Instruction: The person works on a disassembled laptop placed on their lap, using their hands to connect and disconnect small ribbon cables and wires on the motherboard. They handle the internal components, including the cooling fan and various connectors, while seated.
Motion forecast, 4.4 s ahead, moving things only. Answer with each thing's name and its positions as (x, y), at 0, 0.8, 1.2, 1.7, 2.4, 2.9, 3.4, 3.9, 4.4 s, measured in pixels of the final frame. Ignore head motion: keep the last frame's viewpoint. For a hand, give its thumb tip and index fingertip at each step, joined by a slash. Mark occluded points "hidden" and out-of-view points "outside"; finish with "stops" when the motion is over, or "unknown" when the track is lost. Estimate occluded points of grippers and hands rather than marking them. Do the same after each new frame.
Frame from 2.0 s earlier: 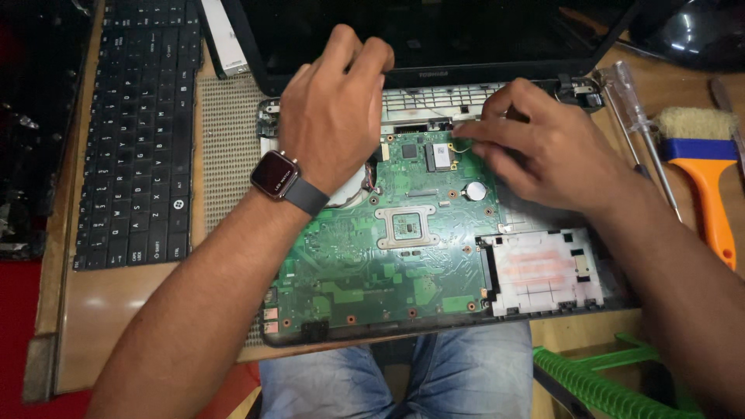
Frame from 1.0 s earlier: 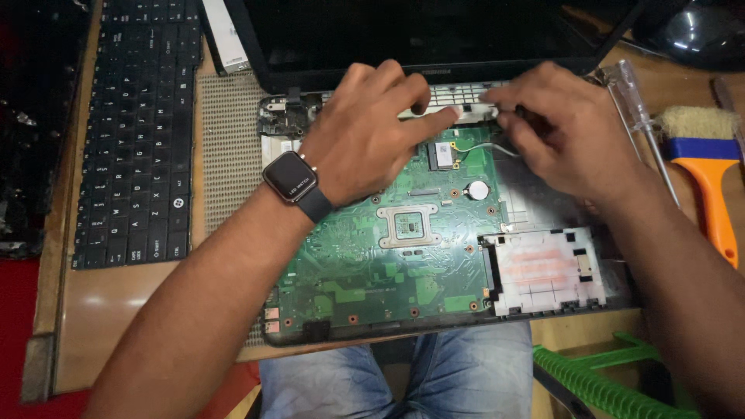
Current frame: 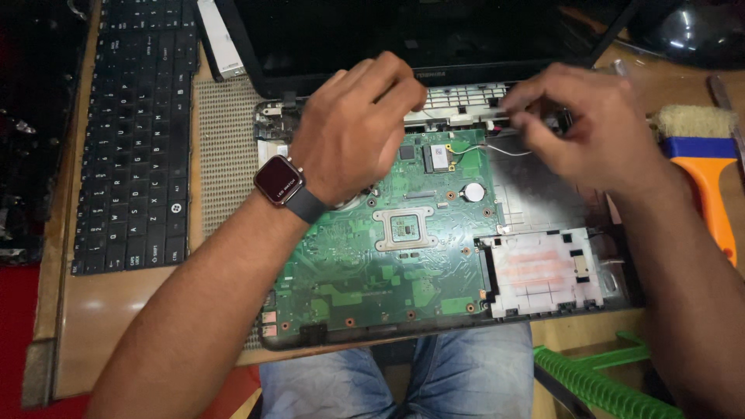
thin white antenna wire: (510, 154) (510, 154) (510, 154) (510, 154) (510, 154) (510, 154) (510, 154) (510, 154) (528, 139)
left hand: (388, 114)/(415, 105) (432, 160)/(430, 145) (429, 157)/(435, 153) (429, 159)/(431, 155) (431, 160)/(431, 154) (432, 157)/(432, 151) (435, 166)/(438, 160) (431, 160)/(432, 156) (423, 119)/(419, 113)
right hand: (518, 116)/(507, 108) (598, 36)/(590, 38) (499, 132)/(496, 115) (507, 99)/(508, 88) (610, 23)/(606, 23) (526, 112)/(523, 97) (501, 127)/(498, 123) (522, 120)/(518, 115) (523, 151)/(515, 134)

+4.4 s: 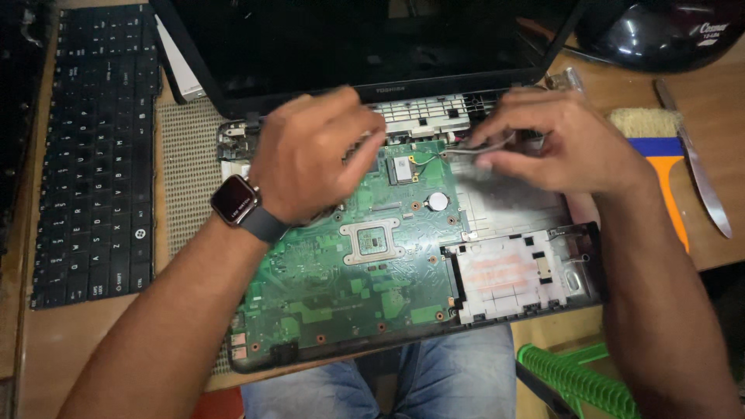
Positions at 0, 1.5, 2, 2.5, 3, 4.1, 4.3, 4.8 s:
thin white antenna wire: (480, 150) (473, 159) (488, 148) (482, 134) (462, 88) (486, 84) (479, 93) (482, 102)
left hand: (381, 135)/(378, 128) (385, 163)/(383, 128) (338, 193)/(342, 170) (396, 196)/(421, 177) (407, 128)/(429, 111) (427, 128)/(467, 88) (419, 126)/(456, 84) (412, 137)/(447, 111)
right hand: (480, 160)/(472, 145) (490, 147)/(460, 124) (528, 184)/(512, 166) (497, 206)/(477, 144) (485, 156)/(450, 104) (507, 81)/(519, 63) (544, 70)/(540, 54) (583, 61)/(571, 55)

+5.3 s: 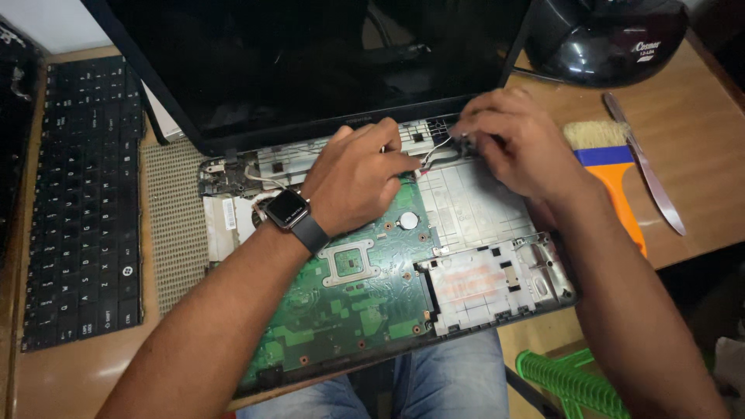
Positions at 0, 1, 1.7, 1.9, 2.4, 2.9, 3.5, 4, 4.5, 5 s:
thin white antenna wire: (438, 147) (445, 152) (436, 154) (433, 159) (426, 162) (400, 159) (408, 161) stops
left hand: (389, 176)/(413, 168) (411, 169)/(420, 170) (393, 161)/(409, 160) (396, 165)/(406, 163) (384, 160)/(393, 163) (367, 151)/(379, 154) (321, 97)/(350, 99) (220, 171)/(254, 162) (258, 194)/(260, 188) (250, 192)/(269, 187)
right hand: (484, 136)/(455, 133) (478, 137)/(460, 137) (474, 156)/(463, 153) (470, 160)/(459, 154) (459, 167)/(446, 163) (455, 168)/(438, 159) (463, 165)/(436, 155) (465, 155)/(445, 143) stops

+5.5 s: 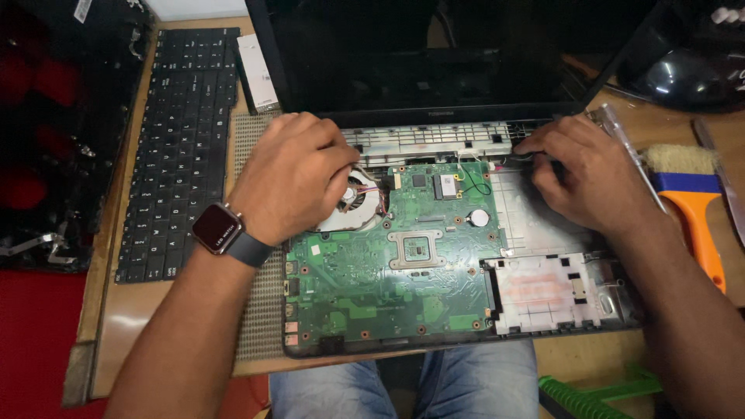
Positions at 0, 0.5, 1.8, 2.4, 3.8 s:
grey display cable with black connector: (359, 170) (365, 175) (383, 179) stops
left hand: (346, 167)/(354, 163) (353, 178)/(360, 174) (371, 194)/(371, 180) (371, 194)/(372, 179) (376, 190)/(392, 169)
right hand: (543, 161)/(520, 151) (543, 163)/(520, 153) (541, 163)/(520, 153) (540, 162)/(518, 152) (468, 171)/(435, 158)

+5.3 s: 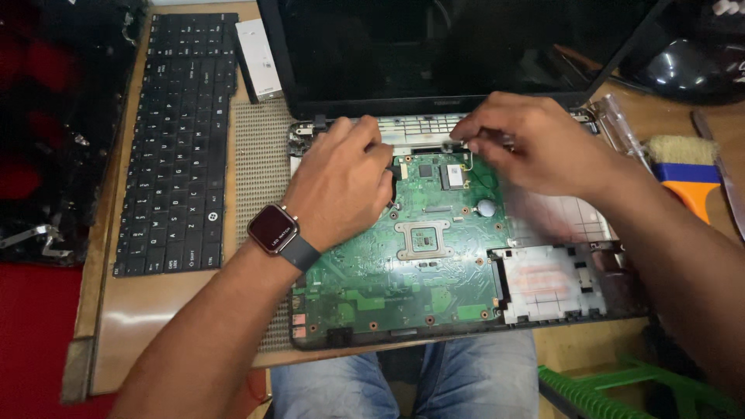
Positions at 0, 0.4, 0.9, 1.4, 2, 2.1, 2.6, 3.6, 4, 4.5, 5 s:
thin white antenna wire: (468, 151) hidden hidden hidden hidden hidden (465, 151) (472, 148) (491, 149) stops
grey display cable with black connector: (395, 170) (393, 170) (393, 170) (393, 170) (385, 171) (388, 169) (393, 170) (397, 171) (388, 167) (377, 162) (366, 157)
left hand: (389, 174)/(383, 162) (384, 172)/(385, 156) (378, 172)/(380, 170) (377, 174)/(383, 167) (379, 176)/(393, 165) (379, 178)/(388, 169) (385, 172)/(382, 165) (381, 177)/(411, 150) (382, 176)/(427, 147) (381, 179)/(428, 151) (407, 300)/(428, 247)
right hand: (479, 146)/(455, 138) (468, 158)/(444, 155) (470, 162)/(445, 150) (454, 169)/(424, 149) (452, 168)/(425, 149) (444, 165)/(428, 151) (518, 154)/(475, 132) (508, 189)/(487, 158) (568, 240)/(549, 207) (592, 372)/(571, 355) (662, 314)/(679, 293)

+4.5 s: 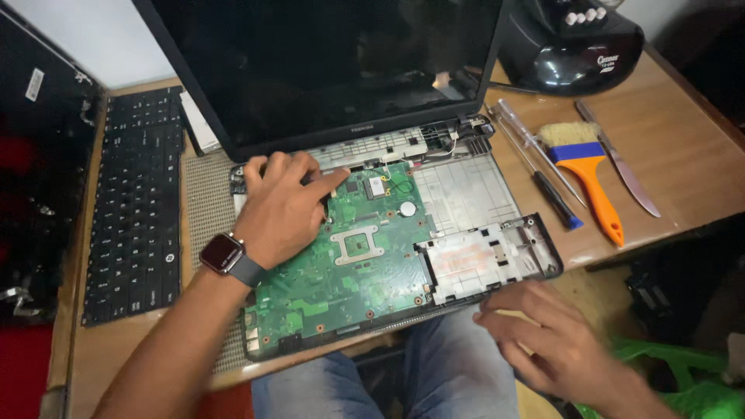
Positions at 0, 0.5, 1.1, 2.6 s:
left hand: (311, 201)/(346, 171) (334, 297)/(344, 248) (302, 329)/(266, 328) (264, 336)/(273, 328)
right hand: (498, 329)/(480, 319) (560, 272)/(567, 250) (541, 282)/(551, 270) (560, 269)/(555, 272)

